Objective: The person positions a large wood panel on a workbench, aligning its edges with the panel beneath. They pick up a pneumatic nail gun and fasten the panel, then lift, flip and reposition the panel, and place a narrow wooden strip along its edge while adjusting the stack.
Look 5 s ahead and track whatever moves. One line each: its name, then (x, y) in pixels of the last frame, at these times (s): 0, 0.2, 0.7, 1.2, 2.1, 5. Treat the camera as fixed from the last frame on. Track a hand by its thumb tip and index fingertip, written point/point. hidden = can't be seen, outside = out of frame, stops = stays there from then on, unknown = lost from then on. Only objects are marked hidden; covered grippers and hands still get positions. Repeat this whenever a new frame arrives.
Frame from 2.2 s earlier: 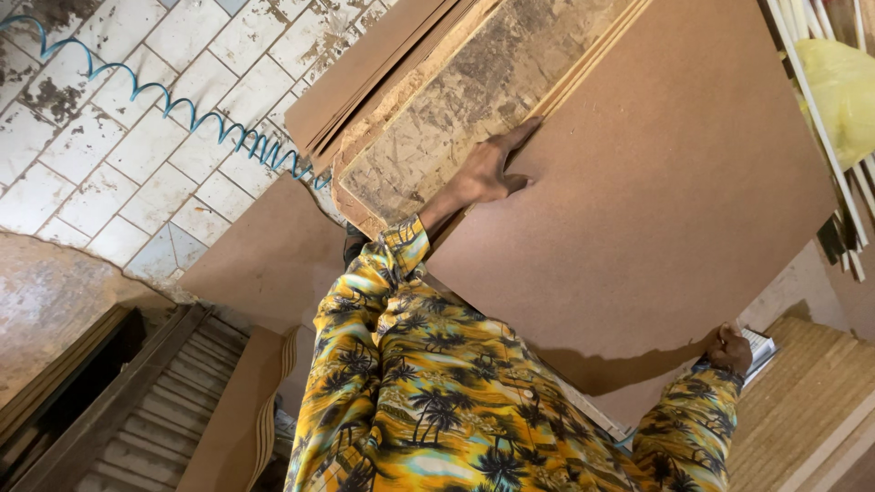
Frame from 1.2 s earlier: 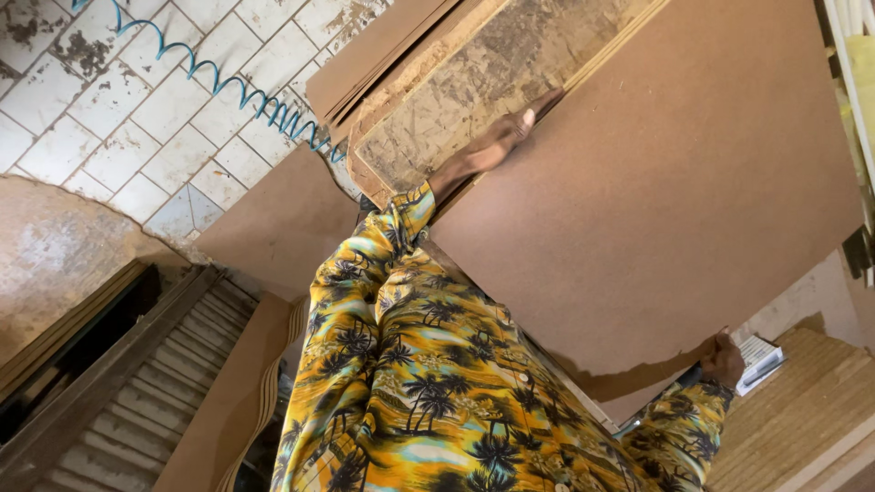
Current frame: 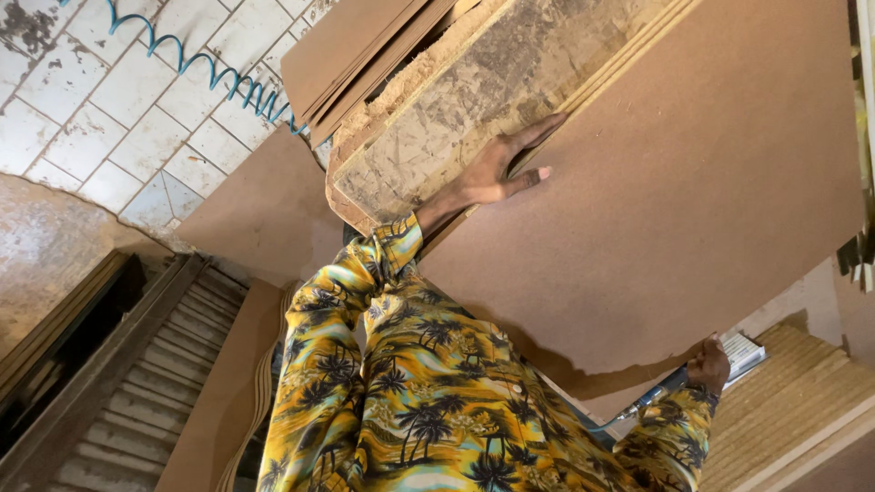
large brown hardboard panel: (663, 198) (663, 202) (656, 202) (647, 201) (656, 194) (616, 204)
left hand: (545, 174)/(556, 116) (545, 171)/(558, 118) (541, 164)/(550, 107) (597, 108)/(614, 35) (607, 80)/(629, 8) unknown
right hand: (710, 323)/(703, 330) (710, 322)/(703, 331) (721, 315)/(713, 328) (749, 280)/(741, 283) (709, 307)/(699, 316) (657, 338)/(674, 323)

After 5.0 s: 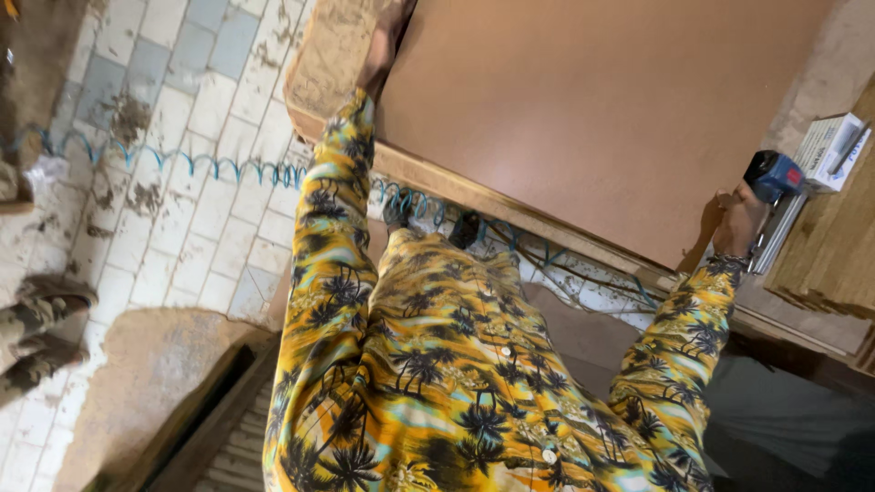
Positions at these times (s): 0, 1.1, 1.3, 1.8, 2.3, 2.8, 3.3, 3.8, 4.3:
large brown hardboard panel: (588, 75) (599, 52) (597, 52) (600, 54) (592, 77) (572, 98) (576, 89) (582, 71) (598, 52)
right hand: (715, 179)/(724, 154) (748, 66)/(759, 82) (751, 66)/(777, 54) (756, 60)/(782, 49) (746, 111)/(743, 116) (751, 110)/(757, 118) (747, 109)/(752, 94) (743, 109)/(759, 82) (740, 114)/(745, 98)

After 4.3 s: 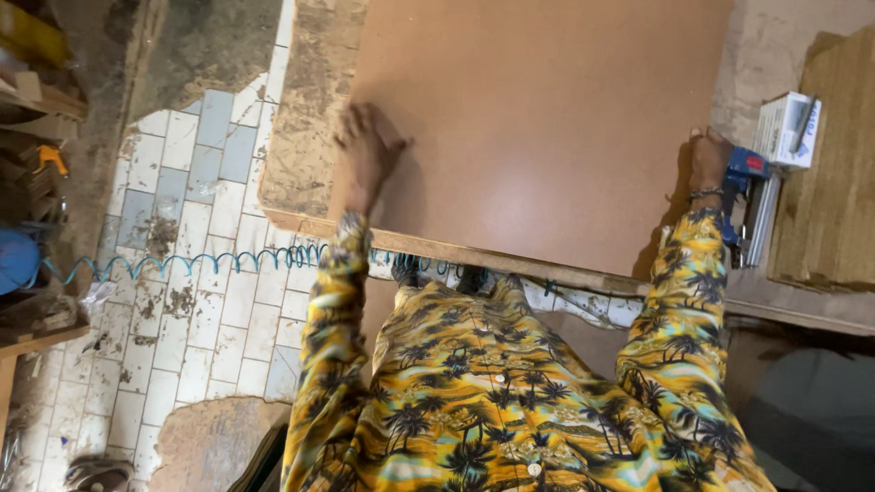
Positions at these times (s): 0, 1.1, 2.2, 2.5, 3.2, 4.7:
large brown hardboard panel: (530, 96) (526, 85) (528, 102) (522, 105) (525, 95) (515, 106)
left hand: (421, 146)/(377, 98) (383, 97)/(361, 89) outside outside (361, 157)/(336, 132) (438, 239)/(461, 215)
right hand: (686, 117)/(686, 101) (665, 168)/(672, 157) (687, 33)/(691, 19) (689, 35)/(696, 19) (661, 179)/(668, 184) (857, 215)/outside

